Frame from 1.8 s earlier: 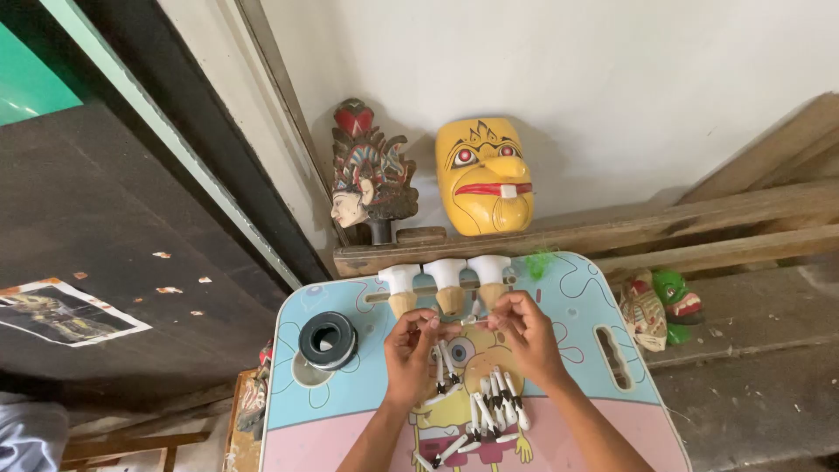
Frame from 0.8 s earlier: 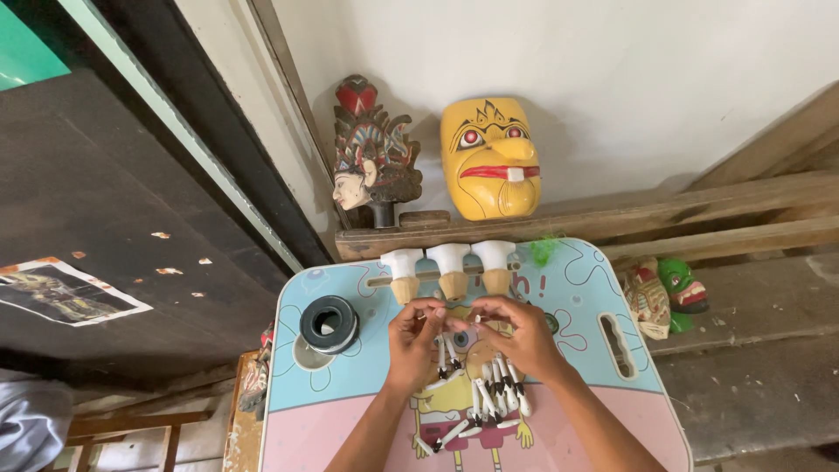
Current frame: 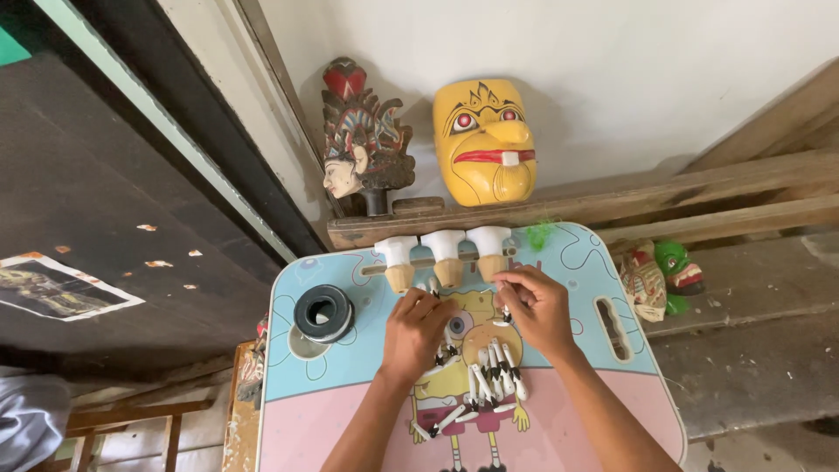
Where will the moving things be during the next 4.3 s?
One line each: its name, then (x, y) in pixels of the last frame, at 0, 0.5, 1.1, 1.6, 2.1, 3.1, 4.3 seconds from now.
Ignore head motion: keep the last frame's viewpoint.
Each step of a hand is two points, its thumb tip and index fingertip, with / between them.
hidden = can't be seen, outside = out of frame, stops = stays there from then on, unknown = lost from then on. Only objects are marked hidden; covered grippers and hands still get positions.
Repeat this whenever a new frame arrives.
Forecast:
left hand: (453, 307)/(455, 311) (425, 292)/(432, 298) (460, 311)/(461, 313) (455, 305)/(461, 308) (445, 299)/(448, 299) (486, 362)/(459, 362) (467, 339)/(452, 342)
right hand: (502, 286)/(493, 278) (489, 294)/(480, 293) (481, 312)/(478, 273) (470, 308)/(464, 305) (480, 303)/(477, 300) stops

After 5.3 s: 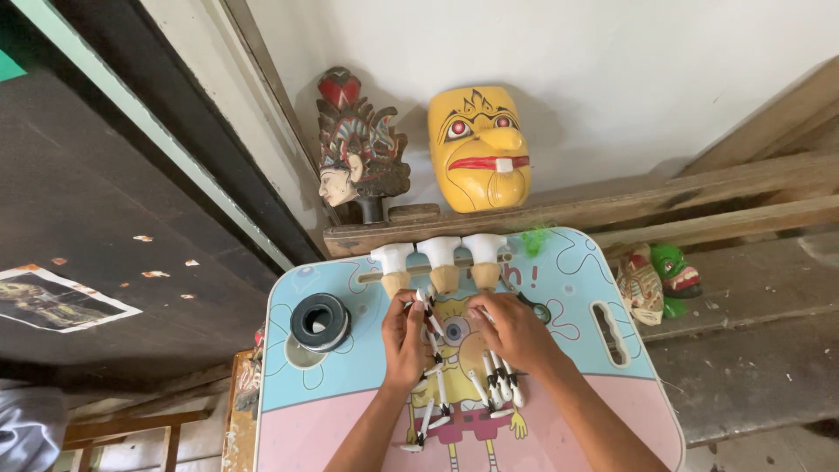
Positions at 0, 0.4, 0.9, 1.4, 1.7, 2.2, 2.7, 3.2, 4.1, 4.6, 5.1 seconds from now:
left hand: (418, 303)/(429, 310) (432, 307)/(437, 309) (432, 310)/(432, 306) (428, 303)/(433, 290) (436, 308)/(431, 289) (433, 308)/(422, 298) (433, 309)/(421, 298) (436, 310)/(423, 299) (438, 308)/(424, 299) (436, 311)/(424, 307) (435, 310)/(422, 305)
right hand: (473, 315)/(472, 313) (466, 321)/(460, 316) (474, 318)/(469, 312) (467, 319)/(463, 318) (462, 321)/(457, 317) (457, 322)/(453, 319) (458, 321)/(452, 315) (456, 321)/(451, 317) (453, 323)/(447, 321) (455, 325)/(453, 326) (451, 328)/(450, 327)

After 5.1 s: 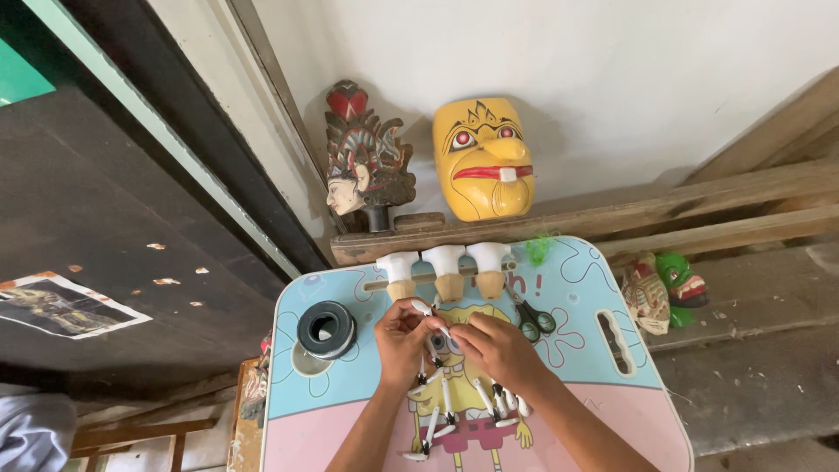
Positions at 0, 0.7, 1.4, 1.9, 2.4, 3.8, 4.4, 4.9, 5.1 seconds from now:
white jointed puppet arm with black bands: (433, 315) (433, 315) (455, 302) (454, 302) (462, 295) (472, 293) (463, 295) (449, 323) (437, 322)
left hand: (441, 317)/(428, 313) (443, 319)/(429, 313) (470, 339)/(456, 311) (457, 320)/(462, 316) (418, 303)/(427, 308) (446, 329)/(456, 321) (447, 322)/(454, 317) (464, 332)/(451, 331) (455, 329)/(452, 356)
right hand: (458, 335)/(456, 335) (462, 337)/(451, 325) (463, 320)/(458, 315) (461, 321)/(455, 313) (470, 315)/(470, 313) (467, 327)/(460, 314) (472, 329)/(469, 304) (464, 339)/(462, 321) (461, 337)/(457, 319)

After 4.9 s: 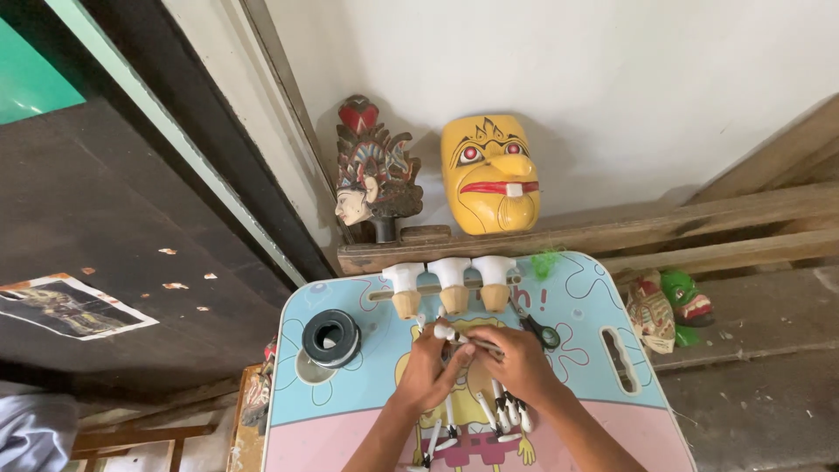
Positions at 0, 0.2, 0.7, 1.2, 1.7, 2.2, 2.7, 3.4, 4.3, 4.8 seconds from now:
white jointed puppet arm with black bands: (488, 346) (488, 343) (489, 348) (494, 349) (491, 358) (489, 368) stops
white jointed puppet arm with black bands: (454, 336) (442, 335) (437, 327) (453, 322) (458, 318) stops
left hand: (468, 345)/(456, 344) (460, 342)/(456, 369) (452, 337)/(438, 363) (453, 336)/(444, 362) (459, 340)/(440, 362) (455, 339)/(429, 356) (462, 339)/(430, 365) stops
right hand: (468, 352)/(467, 334) (465, 350)/(462, 332) (465, 349)/(462, 324) (468, 341)/(462, 330) (468, 342)/(468, 346) (468, 345)/(461, 345) (467, 353)/(467, 351) (466, 351)/(460, 340) (470, 340)/(461, 335) (470, 342)/(469, 333)

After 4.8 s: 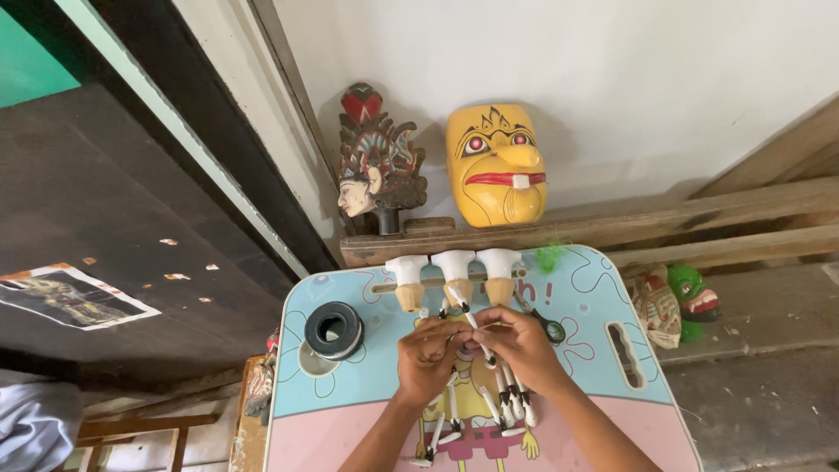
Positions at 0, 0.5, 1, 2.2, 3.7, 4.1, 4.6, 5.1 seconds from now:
white jointed puppet arm with black bands: (489, 357) (466, 366) (470, 381) stops
white jointed puppet arm with black bands: (465, 308) (478, 305) (474, 310) (492, 368) (495, 356) (492, 357) (502, 376) (503, 377)
left hand: (465, 332)/(440, 361) (465, 333)/(437, 363) (467, 334)/(471, 339) (468, 333)/(469, 329) (481, 345)/(477, 340) (465, 334)/(468, 351) (465, 335)/(453, 361) (464, 336)/(451, 363)

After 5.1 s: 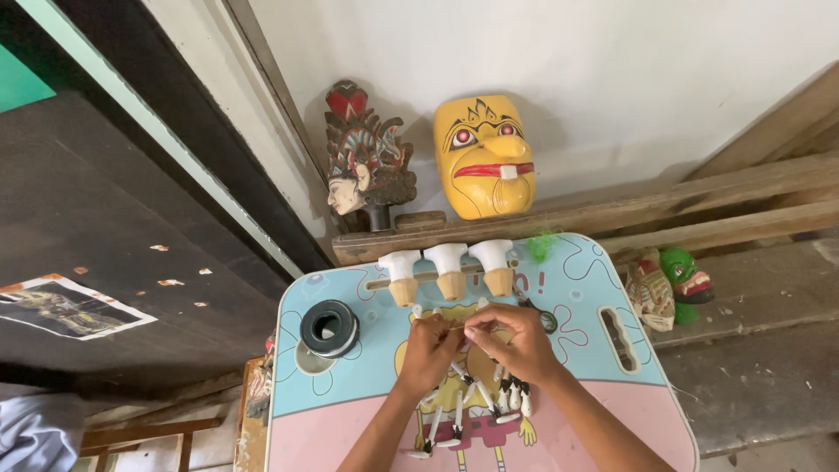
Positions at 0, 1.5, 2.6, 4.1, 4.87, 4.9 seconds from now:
white jointed puppet arm with black bands: (497, 367) (478, 355) stops
left hand: (458, 328)/(446, 355) (467, 332)/(466, 341) (462, 331)/(464, 337) (462, 324)/(463, 324) stops
right hand: (467, 333)/(464, 328) (486, 305)/(482, 306) (472, 330)/(468, 314) (472, 320)/(480, 313) stops

